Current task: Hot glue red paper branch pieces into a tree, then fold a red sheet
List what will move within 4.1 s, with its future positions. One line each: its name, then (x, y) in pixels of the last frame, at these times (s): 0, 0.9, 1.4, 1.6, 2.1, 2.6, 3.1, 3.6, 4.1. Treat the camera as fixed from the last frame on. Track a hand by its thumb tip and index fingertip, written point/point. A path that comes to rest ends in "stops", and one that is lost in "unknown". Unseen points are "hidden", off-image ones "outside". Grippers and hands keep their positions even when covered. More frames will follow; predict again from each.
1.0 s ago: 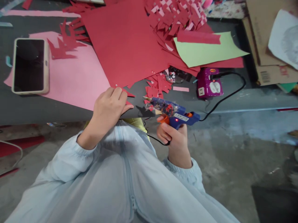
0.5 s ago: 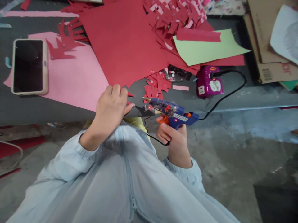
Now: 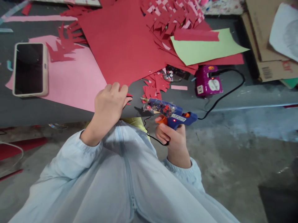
blue hot glue gun: (169, 113) (169, 110) (170, 109) (169, 109) (168, 110) (154, 106) (151, 105) (150, 102) (148, 101)
left hand: (127, 99)/(124, 93) (129, 97)/(122, 95) (129, 95)/(129, 93) (129, 94)/(128, 92) (128, 94)/(127, 91) (123, 90)/(125, 88) stops
right hand: (159, 124)/(156, 121) (156, 119)/(154, 118) (157, 118)/(155, 117) (156, 118)/(154, 117) (155, 119)/(154, 117) (144, 116)/(144, 116) (142, 114)/(149, 122) (140, 111)/(154, 124) (139, 111)/(153, 123)

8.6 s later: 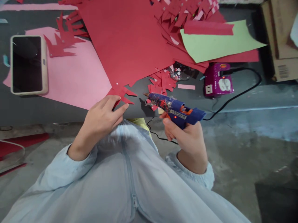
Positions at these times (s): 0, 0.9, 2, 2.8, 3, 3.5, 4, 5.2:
blue hot glue gun: (175, 110) (166, 111) (141, 106) (140, 107) (141, 105) (164, 108) (158, 110) (150, 105)
left hand: (120, 113)/(126, 107) (123, 109)/(124, 100) (139, 119)/(123, 100) (140, 119)/(124, 99) (139, 118)/(123, 99) (118, 107)/(122, 99) (116, 107)/(122, 100) (114, 107)/(122, 100)
right hand: (162, 120)/(162, 119) (155, 121)/(155, 121) (144, 118)/(141, 105) (145, 118)/(142, 105) (147, 116)/(144, 105) (151, 119)/(156, 123) (146, 122)/(157, 132) (141, 119)/(157, 128)

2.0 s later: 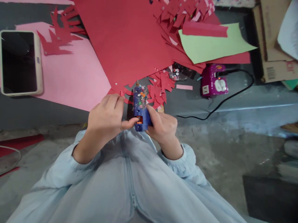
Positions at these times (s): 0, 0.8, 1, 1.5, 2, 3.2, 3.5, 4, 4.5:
blue hot glue gun: (141, 107) (140, 108) (141, 106) (164, 109) (158, 110) (151, 106) (156, 109) (154, 108) (149, 106)
left hand: (140, 120)/(122, 101) (141, 120)/(124, 100) (140, 119)/(123, 99) (118, 108)/(122, 99) (116, 108)/(122, 100) (114, 108)/(122, 101) stops
right hand: (144, 119)/(141, 106) (145, 118)/(142, 106) (147, 116)/(144, 105) (152, 120)/(157, 123) (147, 123)/(157, 132) (142, 120)/(158, 128) (146, 121)/(166, 132) (146, 121)/(166, 132) (141, 119)/(158, 129)

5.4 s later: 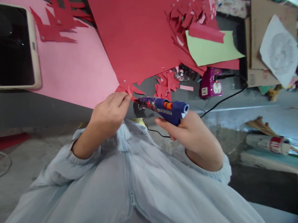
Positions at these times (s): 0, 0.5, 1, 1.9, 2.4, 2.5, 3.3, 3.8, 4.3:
blue hot glue gun: (164, 108) (167, 109) (174, 108) (147, 109) (146, 108) (146, 108) (167, 110) stops
left hand: (123, 106)/(130, 97) (124, 106)/(131, 97) (126, 106)/(131, 96) (151, 125)/(132, 96) (151, 125)/(132, 96) (151, 125)/(132, 95) (123, 108)/(131, 96) stops
right hand: (157, 120)/(171, 128) (158, 121)/(174, 130) (162, 119)/(166, 119) (152, 119)/(148, 107) (151, 119)/(147, 106) (152, 119)/(148, 106) (160, 121)/(171, 132) (159, 120)/(177, 133) (161, 122)/(181, 134)

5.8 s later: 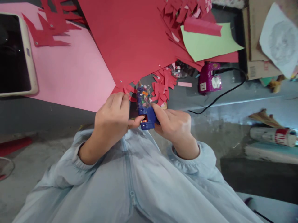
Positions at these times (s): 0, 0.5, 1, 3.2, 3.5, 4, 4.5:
blue hot glue gun: (145, 107) (150, 108) (167, 110) (187, 106) (182, 107) (178, 108) (179, 108)
left hand: (147, 120)/(129, 97) (148, 126)/(129, 96) (122, 114)/(128, 96) (122, 107)/(130, 99) (123, 108)/(130, 100) (125, 108)/(131, 101) (122, 111)/(137, 102)
right hand: (152, 117)/(147, 104) (151, 117)/(151, 107) (157, 122)/(159, 117) (170, 118)/(172, 112) (167, 118)/(168, 115) (165, 119)/(166, 117) (165, 116)/(169, 110)

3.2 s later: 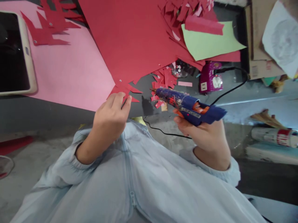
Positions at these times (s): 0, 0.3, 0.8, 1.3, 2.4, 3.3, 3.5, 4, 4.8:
blue hot glue gun: (187, 106) (182, 107) (178, 108) (179, 108) (156, 106) (187, 94) (186, 93) (189, 91) (200, 105)
left hand: (121, 107)/(129, 98) (122, 108)/(129, 100) (124, 108)/(130, 100) (122, 111)/(137, 102) (114, 117)/(118, 109) (126, 127)/(132, 119) (126, 128)/(131, 120) (122, 124)/(124, 113) (124, 95)/(119, 77)
right hand: (170, 118)/(172, 112) (166, 118)/(167, 114) (164, 119)/(166, 117) (165, 116)/(169, 110) (163, 116)/(162, 102) (185, 98)/(195, 93) (184, 99)/(193, 93) (184, 98)/(193, 94) (168, 103)/(166, 111)

